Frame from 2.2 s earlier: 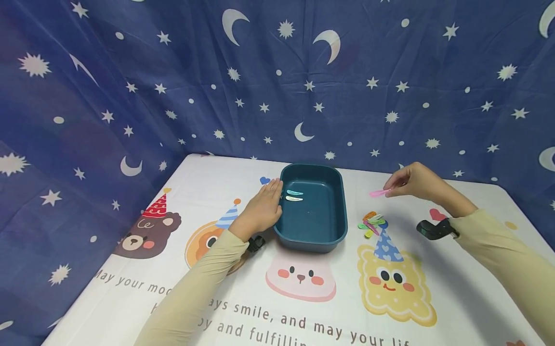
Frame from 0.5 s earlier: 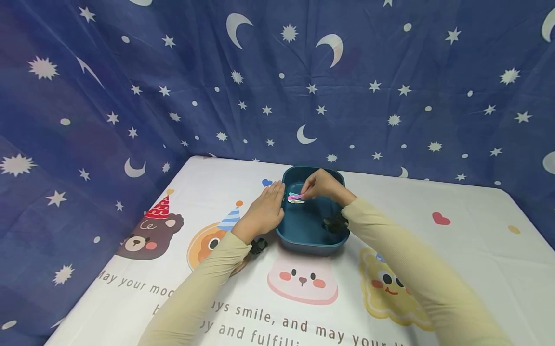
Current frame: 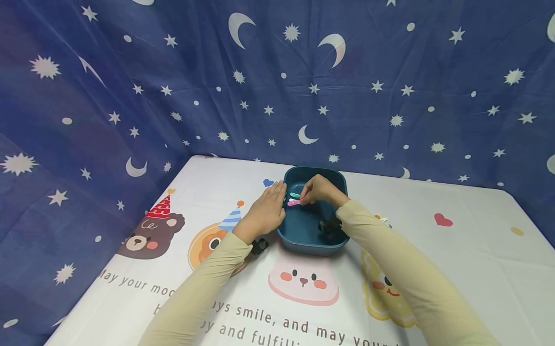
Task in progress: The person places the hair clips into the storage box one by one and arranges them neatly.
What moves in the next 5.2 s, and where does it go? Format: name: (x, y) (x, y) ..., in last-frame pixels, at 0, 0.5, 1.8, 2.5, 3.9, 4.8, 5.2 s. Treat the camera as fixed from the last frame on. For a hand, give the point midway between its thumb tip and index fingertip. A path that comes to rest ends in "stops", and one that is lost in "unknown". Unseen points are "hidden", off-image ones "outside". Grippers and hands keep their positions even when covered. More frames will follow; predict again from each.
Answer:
right hand: (300, 202) (301, 205) (308, 197) (339, 193) (384, 227) (385, 236) (379, 225)

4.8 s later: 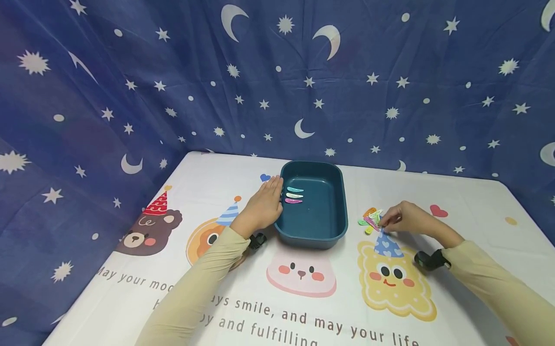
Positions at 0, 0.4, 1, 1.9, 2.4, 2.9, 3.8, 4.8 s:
yellow-green hair clip: (376, 220) (376, 220) (377, 220) (378, 221) (381, 222) (388, 225) (388, 207) (330, 171)
right hand: (381, 228) (375, 218) (380, 222) (382, 222) (387, 223) (390, 227) (394, 209) (336, 172)

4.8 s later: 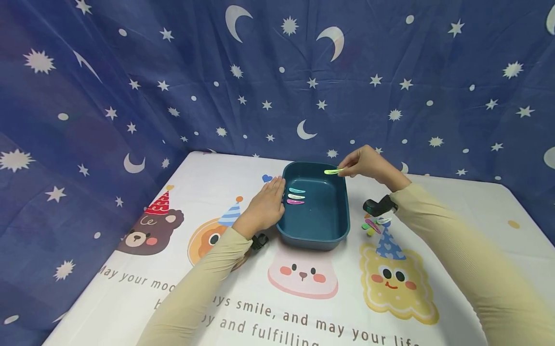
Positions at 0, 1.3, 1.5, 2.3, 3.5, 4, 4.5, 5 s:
yellow-green hair clip: (333, 172) (300, 181) (298, 182) stops
right hand: (339, 173) (303, 181) (302, 182) (305, 186) (326, 172) (357, 189) (375, 220) (374, 228)

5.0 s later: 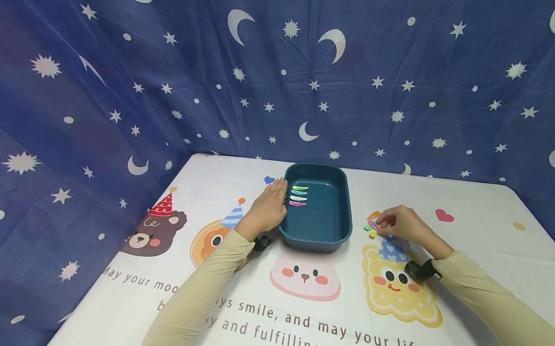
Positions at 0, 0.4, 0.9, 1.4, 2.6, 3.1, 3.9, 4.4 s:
pink hair clip: (375, 226) (377, 226) (393, 232) (391, 236) (394, 234) (395, 220) (349, 191) (319, 190)
right hand: (377, 229) (381, 230) (394, 237) (393, 238) (398, 236) (401, 222) (358, 194) (326, 191)

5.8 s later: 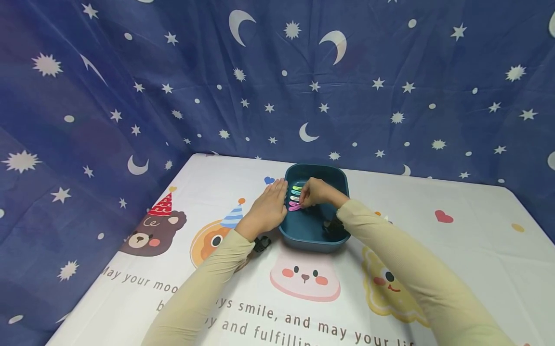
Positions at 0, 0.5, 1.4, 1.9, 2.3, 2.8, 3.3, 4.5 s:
right hand: (300, 206) (303, 209) (313, 193) (340, 190) (362, 193) (381, 205) (385, 216) (384, 223)

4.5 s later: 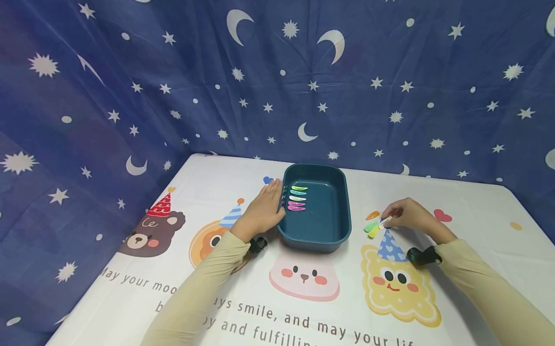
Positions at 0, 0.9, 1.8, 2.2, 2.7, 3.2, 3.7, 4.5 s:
white hair clip: (384, 222) (385, 224) (387, 207) (365, 196) (333, 191) (309, 198) (296, 205) (293, 211)
right hand: (383, 223) (388, 225) (394, 209) (374, 199) (343, 193) (316, 197) (300, 203) (298, 209)

